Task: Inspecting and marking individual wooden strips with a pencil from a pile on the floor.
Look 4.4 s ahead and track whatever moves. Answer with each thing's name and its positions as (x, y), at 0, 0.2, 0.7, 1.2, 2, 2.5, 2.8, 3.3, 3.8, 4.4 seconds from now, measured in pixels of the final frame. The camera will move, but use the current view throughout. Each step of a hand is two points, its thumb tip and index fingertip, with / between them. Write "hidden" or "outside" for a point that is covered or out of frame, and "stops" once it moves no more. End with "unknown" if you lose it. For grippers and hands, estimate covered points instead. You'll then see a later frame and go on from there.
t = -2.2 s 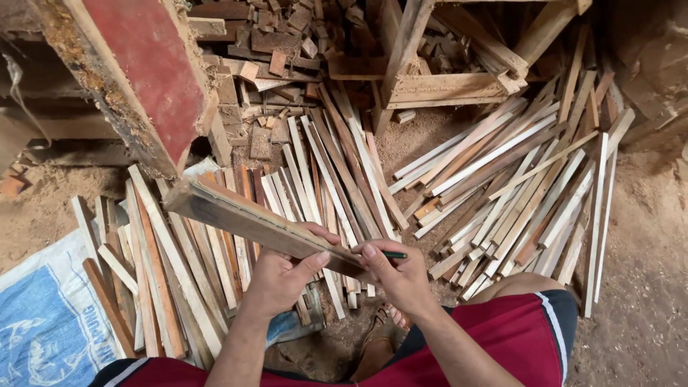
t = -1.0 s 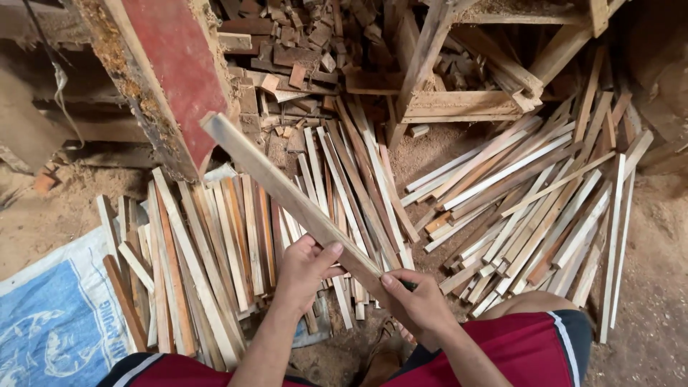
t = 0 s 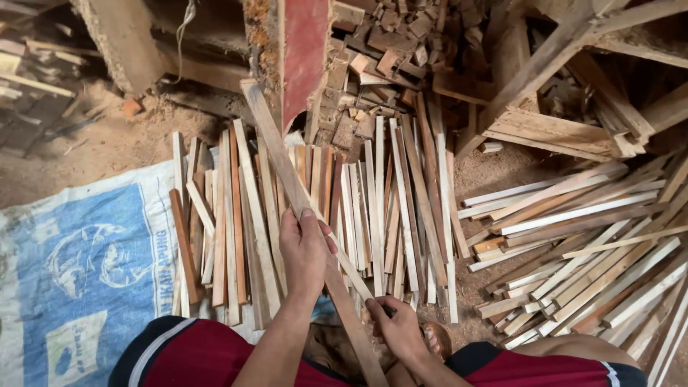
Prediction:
brown wooden slat with dark-stained end: (312, 231) (306, 233) (287, 229) (346, 212) (373, 224) (391, 214) (402, 222) (421, 171) (388, 159) (342, 195)
dark green pencil: (387, 310) hidden hidden hidden (398, 276) (407, 311) (420, 300) (441, 284) (435, 289) (438, 275)
pale cream wooden strip: (321, 227) (285, 221) (278, 254) stops
white wooden strip: (374, 220) (374, 220) (374, 220) (374, 220) (388, 217) (385, 191) (402, 209) (393, 209) (340, 175) (367, 186)
left hand: (308, 212)/(318, 213) (299, 211)/(310, 208) (276, 205)/(286, 205) (356, 217)/(356, 209) (378, 229)/(375, 221) (397, 225)/(394, 215) (404, 238)/(412, 222) (389, 240)/(396, 223) (389, 242)/(385, 212) (414, 267)/(418, 247)
right hand: (370, 305)/(367, 312) (349, 297)/(344, 298) (291, 268)/(290, 265) (419, 262)/(416, 260) (388, 275)/(394, 276) (391, 302)/(386, 306) (402, 290)/(389, 292) (419, 277)/(426, 261) (412, 286)/(421, 266) (410, 292)/(425, 268)

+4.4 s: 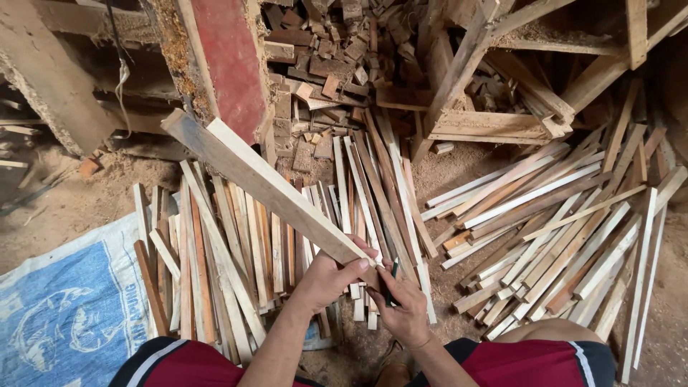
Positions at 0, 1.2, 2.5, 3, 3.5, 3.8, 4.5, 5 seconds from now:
brown wooden slat with dark-stained end: (288, 210) (277, 201) (257, 219) (254, 226) (242, 222) (266, 209) (257, 209) (302, 230)
dark green pencil: (393, 271) (385, 255) (445, 281) (444, 280) (417, 273) (436, 277) (433, 278) (402, 282)
white wooden strip: (299, 198) (287, 187) (266, 205) (261, 213) (250, 208) (275, 194) (268, 195) (311, 218)
left hand: (364, 268)/(366, 247) (356, 286)/(358, 275) (315, 245)/(310, 223) (295, 238)/(288, 218) (312, 249)/(306, 227) (357, 263)/(355, 244) (352, 260)/(352, 239) (346, 257)/(343, 234)
right hand: (371, 292)/(380, 267) (377, 247)/(358, 241) (433, 272)/(419, 271) (430, 273)/(422, 286) (396, 265)/(389, 268) (421, 264)/(410, 261) (412, 266)/(404, 258) (374, 292)/(382, 266)

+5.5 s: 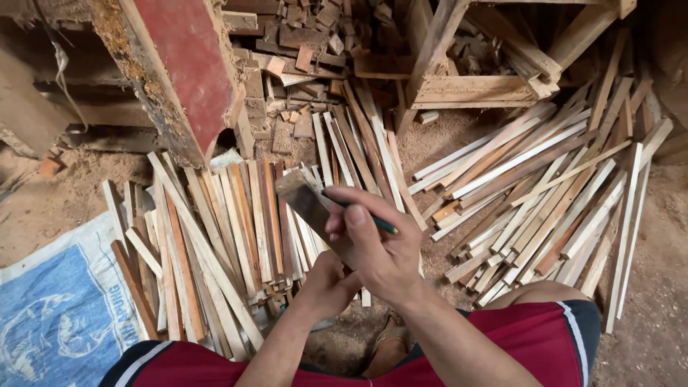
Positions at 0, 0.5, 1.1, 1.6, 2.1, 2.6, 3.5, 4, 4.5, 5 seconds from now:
brown wooden slat with dark-stained end: (323, 220) (324, 221) (313, 222) (297, 217) (284, 221) (280, 218) (236, 213) (281, 210) (212, 242) (192, 265)
dark green pencil: (363, 214) (364, 214) (360, 220) (370, 241) (378, 252) (385, 255) (406, 242) (349, 252) (300, 260) (257, 268)
white wooden strip: (328, 204) (323, 194) (311, 198) (303, 204) (290, 208) (286, 205) (240, 199) (286, 197) (233, 199) (185, 218)
left hand: (369, 275)/(368, 270) (375, 281)/(367, 282) (370, 277)/(365, 272) (354, 269)/(354, 257) (346, 259)/(345, 234) (340, 254)/(342, 229) (288, 230)/(282, 205) (298, 220)/(295, 208) (191, 218)/(196, 209) (156, 234)/(165, 227)
right hand: (350, 219)/(333, 193) (346, 216)/(330, 197) (339, 222)/(326, 210) (352, 236)/(338, 234) (360, 248)/(347, 246) (368, 255)/(356, 253) (390, 237)/(377, 239) (379, 256)/(373, 272) (347, 271)/(340, 266) (242, 274)/(244, 263)

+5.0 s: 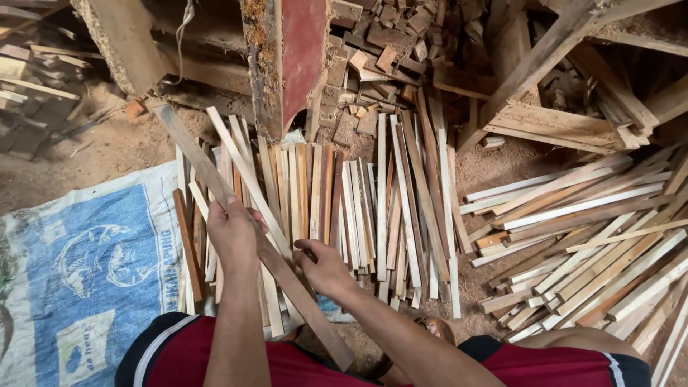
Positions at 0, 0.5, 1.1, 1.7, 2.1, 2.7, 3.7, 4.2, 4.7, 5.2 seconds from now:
brown wooden slat with dark-stained end: (253, 236) (352, 222) (360, 227) (359, 240) (359, 239) (374, 229) (440, 146) (375, 162) (341, 189) (350, 197)
dark green pencil: (307, 254) (391, 282) hidden hidden hidden (406, 301) hidden hidden (437, 267) (459, 274)
white wooden strip: (256, 191) (252, 237) stops
white wooden strip with tan side: (382, 193) (382, 193) (382, 193) (382, 193) (388, 194) (372, 166) (318, 142) (358, 185) (356, 179) (368, 188)
left hand: (229, 199)/(237, 195) (361, 214)/(361, 209) (359, 221)/(354, 210) (360, 227)/(366, 213) (358, 228)/(367, 216) (382, 224)/(383, 220) (399, 239)/(400, 222) (394, 237)/(392, 220) (396, 237)/(394, 209) (400, 242)/(402, 219)
right hand: (294, 255)/(295, 246) (368, 287)/(370, 272) (376, 279)/(388, 278) (373, 279)/(387, 275) (382, 277)/(392, 274) (389, 317)/(396, 299) (429, 272)/(437, 263) (419, 282)/(436, 257) (413, 290)/(428, 265) (448, 271)/(460, 245)

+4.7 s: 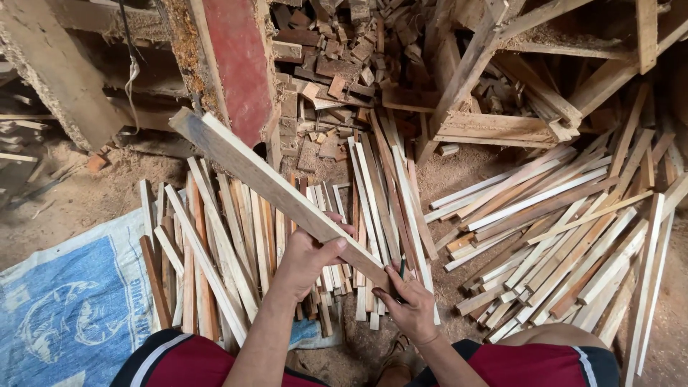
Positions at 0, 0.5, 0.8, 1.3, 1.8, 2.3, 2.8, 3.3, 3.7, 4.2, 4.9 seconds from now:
brown wooden slat with dark-stained end: (290, 206) (296, 213) (326, 214) (319, 218) (317, 214) (306, 209) (278, 211) (255, 207) (253, 198) (241, 167) (233, 188)
dark green pencil: (396, 269) (410, 271) (379, 207) (377, 209) (383, 218) (381, 232) (379, 251) (388, 256) (394, 266) (386, 239) (387, 251)
white wooden strip with tan side: (298, 195) (306, 202) (342, 199) (332, 202) (332, 201) (318, 196) (287, 197) (264, 192) (261, 185) (252, 152) (245, 173)
left hand: (342, 245)/(340, 219) (345, 249)/(345, 227) (387, 280)/(378, 282) (383, 281)/(373, 279) (385, 282)/(379, 280) (376, 267)/(370, 255) (358, 261)/(354, 241) (340, 251)/(337, 231) (316, 233)/(311, 209) (362, 263)/(361, 245) (356, 257)/(351, 231)
right hand: (377, 294)/(386, 268) (399, 270)/(408, 244) (382, 213)/(363, 194) (375, 212)/(354, 202) (364, 217)/(348, 207) (364, 228)/(348, 229) (354, 247)/(345, 249) (375, 255)/(367, 259) (364, 275)/(368, 261) (379, 235)/(365, 225) (364, 250)/(355, 247)

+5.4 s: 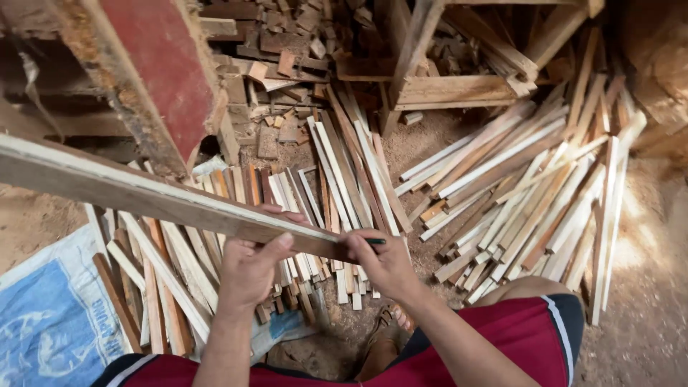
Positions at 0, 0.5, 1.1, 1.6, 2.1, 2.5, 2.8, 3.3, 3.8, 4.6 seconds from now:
brown wooden slat with dark-stained end: (183, 206) (189, 203) (193, 188) (182, 173) (190, 186) (189, 182) (198, 168) (146, 191) (201, 170) (341, 186)
dark green pencil: (365, 241) (384, 221) (406, 201) (358, 244) (359, 246) (364, 230) (355, 240) hidden hidden hidden
white wooden strip with tan side: (186, 191) (192, 188) (197, 174) (187, 158) (194, 172) (194, 168) (211, 154) (191, 215) (190, 252) (190, 252)
left hand: (291, 235)/(285, 210) (300, 236)/(289, 206) (325, 243)/(318, 217) (336, 249)/(326, 219) (326, 244)/(313, 215) (318, 246)/(307, 212) (321, 257)/(311, 229) (226, 237)/(219, 217) (259, 228)/(267, 216) (358, 243)/(356, 238)
right hand: (349, 240)/(338, 241) (388, 212)/(370, 215) (429, 197)/(408, 194) (339, 240)/(326, 236) (343, 241)/(328, 244) (355, 236)/(347, 224) (338, 243)/(331, 242) (270, 264)/(282, 286) (310, 238)/(302, 252) (373, 256)/(381, 250)

